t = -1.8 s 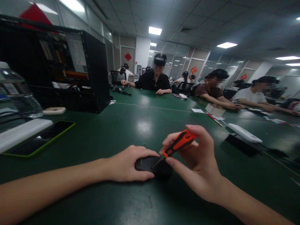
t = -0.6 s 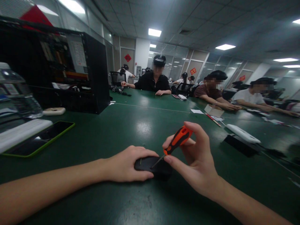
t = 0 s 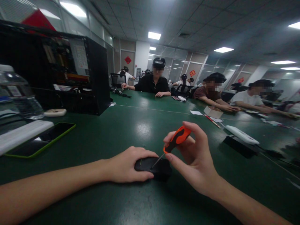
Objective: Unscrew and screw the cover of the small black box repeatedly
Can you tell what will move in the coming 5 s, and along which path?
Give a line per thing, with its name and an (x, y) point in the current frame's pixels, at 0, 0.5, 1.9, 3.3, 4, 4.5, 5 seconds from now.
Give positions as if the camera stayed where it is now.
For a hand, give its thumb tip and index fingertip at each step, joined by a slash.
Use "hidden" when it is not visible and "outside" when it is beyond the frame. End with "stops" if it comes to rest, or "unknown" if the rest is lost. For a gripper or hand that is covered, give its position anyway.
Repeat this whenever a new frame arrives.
orange and black screwdriver: (173, 142) (185, 144) (194, 146) (175, 158) (165, 154) (165, 153) (164, 150)
small black box with circuit board: (155, 170) (151, 167) (151, 163) (151, 164) (150, 164) (150, 163) (148, 163)
flat black box cover: (151, 164) (150, 160) (150, 158) (150, 158) (149, 157) stops
left hand: (152, 179)/(160, 161) (146, 170)/(156, 158) (153, 166)/(155, 154) (152, 167)/(155, 154) (151, 166)/(155, 153) (151, 166)/(155, 151) (152, 163)/(155, 151)
right hand: (170, 155)/(183, 124) (181, 150)/(197, 128) (188, 141)/(199, 145) (170, 152)/(178, 162) (165, 158)/(161, 153) (163, 157)/(159, 153) (164, 157)/(158, 153)

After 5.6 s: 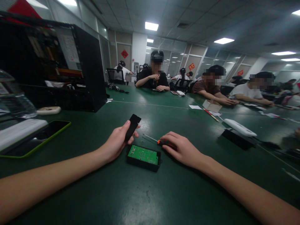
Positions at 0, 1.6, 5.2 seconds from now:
small black box with circuit board: (144, 157) (229, 136) (271, 162)
flat black box cover: (132, 128) (148, 141) hidden
left hand: (133, 119)/(140, 127) (146, 141)/(148, 134) (148, 159)/(156, 155)
right hand: (164, 146)/(160, 142) (218, 137)/(218, 134) (247, 144)/(256, 153)

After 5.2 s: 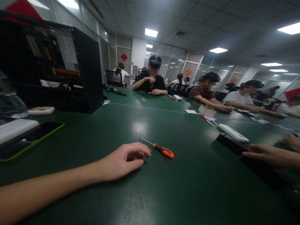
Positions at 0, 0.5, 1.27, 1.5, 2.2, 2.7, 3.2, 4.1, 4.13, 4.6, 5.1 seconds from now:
orange and black screwdriver: (159, 149) (159, 149) (159, 149) (159, 149) (159, 149) (159, 149) (159, 149) (175, 135) (177, 135) (181, 137) (170, 132)
small black box with circuit board: (231, 146) (231, 146) (231, 146) (231, 146) (207, 140) (146, 159) (144, 159) stops
flat black box cover: (232, 141) (232, 141) (232, 141) (233, 142) (207, 135) (145, 153) (143, 154) stops
left hand: (143, 163)/(151, 159) (144, 161)/(151, 152) (144, 163)/(151, 160) (143, 163)/(151, 160) (144, 158)/(151, 152) (145, 157)/(149, 147) (147, 160)/(150, 151) stops
right hand: (240, 149)/(248, 158) (253, 156)/(258, 157) (252, 154)/(251, 158) (252, 153)/(252, 158) (212, 140)/(213, 138) (153, 169)/(150, 155) (161, 169)/(152, 159) (177, 134)/(177, 123) (181, 132)/(182, 120) (184, 138)/(190, 121) (173, 133)/(172, 116)

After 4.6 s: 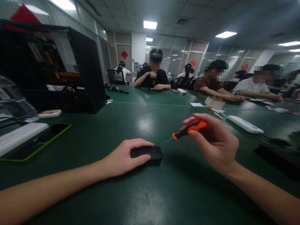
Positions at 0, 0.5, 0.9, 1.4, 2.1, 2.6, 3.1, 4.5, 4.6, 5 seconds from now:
orange and black screwdriver: (184, 132) (172, 126) (154, 121) (158, 120) (166, 121) (160, 120) (163, 127) (148, 127) (148, 127) (151, 134)
left hand: (151, 156)/(156, 147) (150, 156)/(155, 147) (150, 157)/(154, 147) (150, 157)/(155, 146) (151, 160)/(155, 146) (150, 159)/(154, 146) (146, 160)/(148, 145) (142, 160)/(145, 148) (142, 160)/(145, 147) (143, 160)/(146, 149)
right hand: (188, 132)/(193, 114) (175, 128)/(174, 110) (150, 124)/(144, 108) (156, 123)/(151, 107) (164, 121)/(156, 115) (157, 125)/(152, 123) (168, 129)/(155, 128) (145, 128)/(142, 130) (145, 128)/(141, 131) (147, 137)/(141, 135)

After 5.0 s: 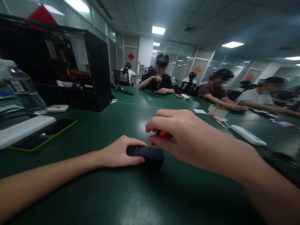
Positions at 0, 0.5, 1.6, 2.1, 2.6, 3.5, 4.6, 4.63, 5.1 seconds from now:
orange and black screwdriver: (158, 136) (154, 133) (160, 132) (158, 143) (183, 147) (181, 151) (167, 152) (167, 152) (164, 151)
small black box with circuit board: (147, 157) (147, 157) (147, 148) (146, 148) (147, 152) (147, 152) (146, 151) (146, 151) (148, 156)
flat black box cover: (146, 152) (146, 152) (146, 144) (145, 143) (146, 147) (147, 147) (146, 146) (146, 146) (148, 150)
left hand: (145, 162)/(148, 151) (146, 164)/(151, 148) (146, 152)/(148, 142) (146, 152)/(148, 142) (144, 152)/(150, 142) (145, 152)/(149, 143) (150, 151)/(150, 142) (150, 151)/(150, 142) (151, 157)/(153, 146)
right hand: (154, 140)/(147, 137) (154, 137)/(142, 133) (161, 138)/(160, 131) (170, 145)/(159, 150) (191, 151)/(180, 149) (188, 154)/(182, 155) (167, 154)/(168, 159) (167, 154)/(168, 158) (165, 152)/(159, 148)

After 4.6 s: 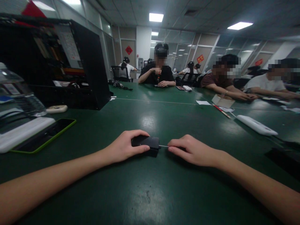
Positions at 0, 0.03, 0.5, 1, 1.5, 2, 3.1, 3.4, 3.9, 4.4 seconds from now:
orange and black screwdriver: (169, 147) (169, 147) (166, 147) (164, 144) (166, 145) (168, 146) (168, 142) (163, 152) (151, 177) (151, 177)
small black box with circuit board: (146, 148) (146, 148) (148, 153) (147, 154) (149, 156) (150, 154) (150, 154) (147, 151) (210, 110) (248, 130)
flat black box cover: (146, 142) (146, 142) (148, 146) (147, 147) (149, 149) (149, 146) (141, 129) (139, 128) (148, 142) (154, 155)
left hand: (150, 147)/(150, 138) (150, 147)/(150, 138) (152, 153)/(153, 142) (142, 154)/(147, 142) (144, 156)/(148, 143) (145, 153)/(149, 142) (139, 125)/(142, 128) (137, 124)/(137, 125) (146, 140)/(146, 139) (148, 151)/(150, 149)
right hand: (168, 149)/(170, 154) (168, 149)/(169, 153) (166, 148)/(160, 143) (168, 145)/(160, 139) (167, 146)/(160, 143) (167, 148)/(161, 146) (169, 145)/(164, 140) (152, 162)/(150, 142) (211, 113)/(212, 103) (236, 122)/(242, 122)

